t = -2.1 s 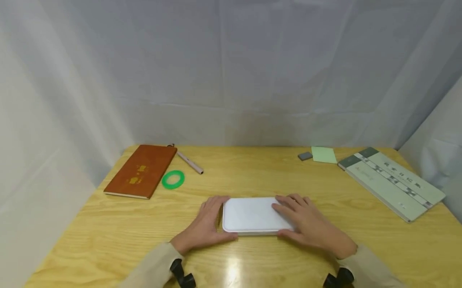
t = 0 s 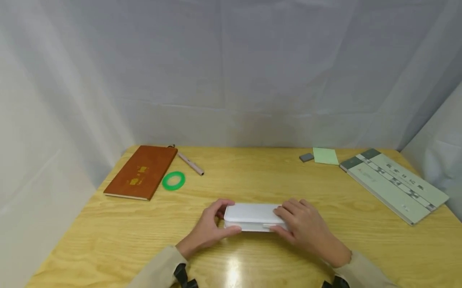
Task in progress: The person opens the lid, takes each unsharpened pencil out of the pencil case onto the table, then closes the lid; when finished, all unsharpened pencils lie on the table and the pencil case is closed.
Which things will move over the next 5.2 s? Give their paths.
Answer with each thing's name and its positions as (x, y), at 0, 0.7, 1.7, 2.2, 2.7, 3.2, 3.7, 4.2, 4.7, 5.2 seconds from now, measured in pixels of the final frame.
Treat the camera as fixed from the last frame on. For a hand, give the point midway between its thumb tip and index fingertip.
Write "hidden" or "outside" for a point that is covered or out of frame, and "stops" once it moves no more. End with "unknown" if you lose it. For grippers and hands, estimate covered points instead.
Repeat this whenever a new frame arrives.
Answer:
dark striped pencil: hidden hidden hidden (270, 214) (270, 213) (276, 213) (341, 216) (345, 217) stops
right hand: (266, 217) (267, 205) (265, 201) (264, 214) (264, 215) (273, 213) (327, 214) (330, 214) (282, 212) (267, 214)

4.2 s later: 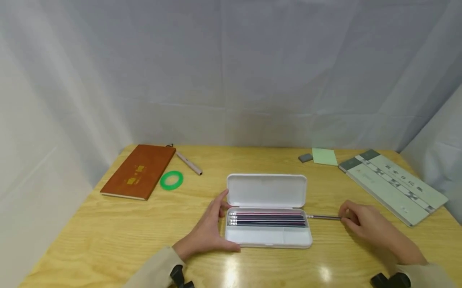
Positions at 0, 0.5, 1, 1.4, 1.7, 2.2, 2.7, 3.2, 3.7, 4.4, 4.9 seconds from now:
dark striped pencil: hidden hidden hidden hidden hidden (269, 217) (275, 215) (340, 220) (348, 226) stops
right hand: (329, 215) (281, 213) (266, 214) (266, 214) (264, 216) (264, 215) (270, 215) (327, 218) (343, 223) (305, 214) (273, 216)

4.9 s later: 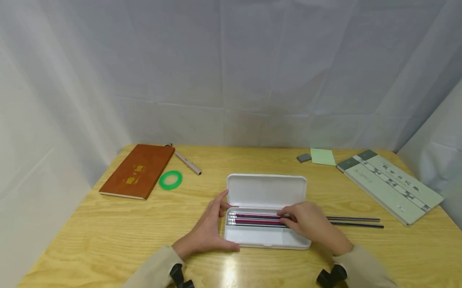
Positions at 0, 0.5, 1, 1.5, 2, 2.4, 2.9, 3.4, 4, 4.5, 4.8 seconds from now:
red striped pencil: (267, 222) (268, 217) (294, 220) (353, 226) (349, 231) (346, 228) (345, 225) stops
dark striped pencil: hidden hidden hidden (266, 218) (266, 218) (266, 218) (266, 218) (266, 218) (267, 217) (322, 215) (346, 224)
right hand: (272, 216) (271, 217) (298, 219) (354, 228) (353, 231) (340, 219) (319, 215) (271, 216) (268, 215) (320, 217) (343, 224)

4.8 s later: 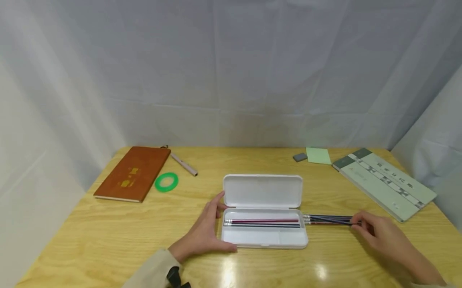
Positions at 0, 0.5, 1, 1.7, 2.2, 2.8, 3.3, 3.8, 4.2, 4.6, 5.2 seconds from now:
dark striped pencil: (342, 222) (348, 232) (343, 227) stops
red striped pencil: (262, 220) (262, 220) (262, 220) (262, 220) (263, 218) (325, 215) (347, 231) (344, 228) stops
right hand: (340, 222) (348, 230) (337, 223) (279, 216) (258, 216) (316, 215) (341, 228) (308, 217) (272, 217) (262, 218) (262, 220)

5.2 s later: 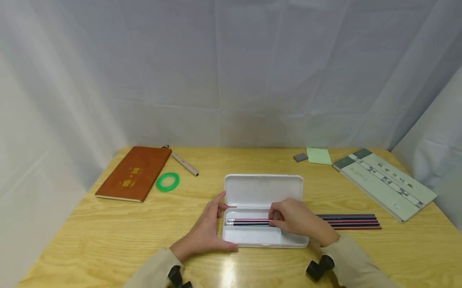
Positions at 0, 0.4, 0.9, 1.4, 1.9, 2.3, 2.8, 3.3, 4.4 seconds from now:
red striped pencil: (264, 220) (267, 217) (316, 220) (352, 237) (347, 232) stops
dark striped pencil: (263, 224) (263, 224) (263, 224) (263, 224) (263, 224) (263, 224) (263, 221) (264, 216) (352, 235)
right hand: (263, 219) (266, 216) (312, 219) (348, 235) (322, 224) (285, 217) (264, 218) (261, 214) (349, 233)

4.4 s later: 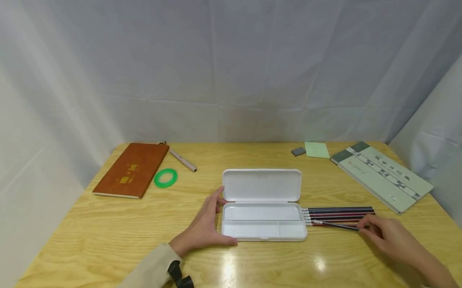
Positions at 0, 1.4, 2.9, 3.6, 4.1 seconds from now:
right hand: (347, 226) (263, 219) (340, 228) (335, 227) (308, 204)

